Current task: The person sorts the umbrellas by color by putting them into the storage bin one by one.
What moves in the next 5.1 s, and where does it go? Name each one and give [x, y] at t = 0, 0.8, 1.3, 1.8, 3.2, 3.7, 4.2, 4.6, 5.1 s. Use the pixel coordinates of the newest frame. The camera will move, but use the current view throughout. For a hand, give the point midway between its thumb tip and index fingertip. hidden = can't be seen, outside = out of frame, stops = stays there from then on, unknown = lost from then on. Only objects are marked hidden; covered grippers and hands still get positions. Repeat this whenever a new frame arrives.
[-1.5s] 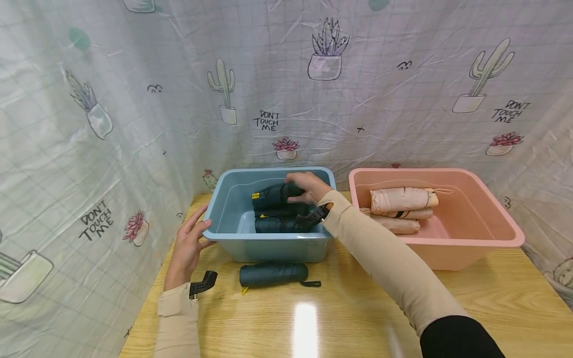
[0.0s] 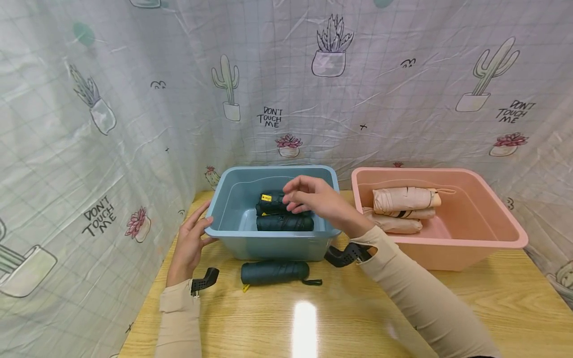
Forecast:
right hand: [284, 193] [299, 272] [299, 276] [299, 274] [289, 277] [285, 275] [285, 276] [287, 275] [290, 273]

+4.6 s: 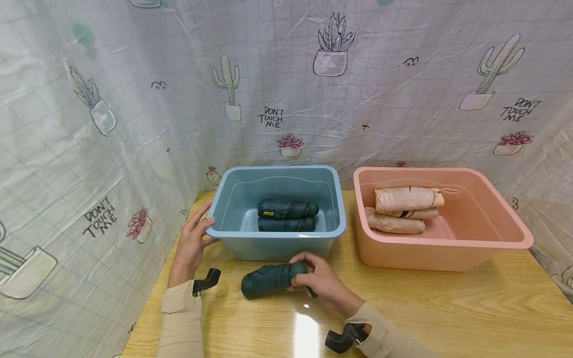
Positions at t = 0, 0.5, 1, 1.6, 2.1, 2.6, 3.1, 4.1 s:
dark green folded umbrella with wrist strap: [275, 279] [280, 276] [281, 270] [290, 243] [288, 211] [285, 179] [284, 177] hidden
right hand: [290, 275] [292, 273] [295, 267] [316, 237] [315, 204] [304, 169] [295, 165] unknown

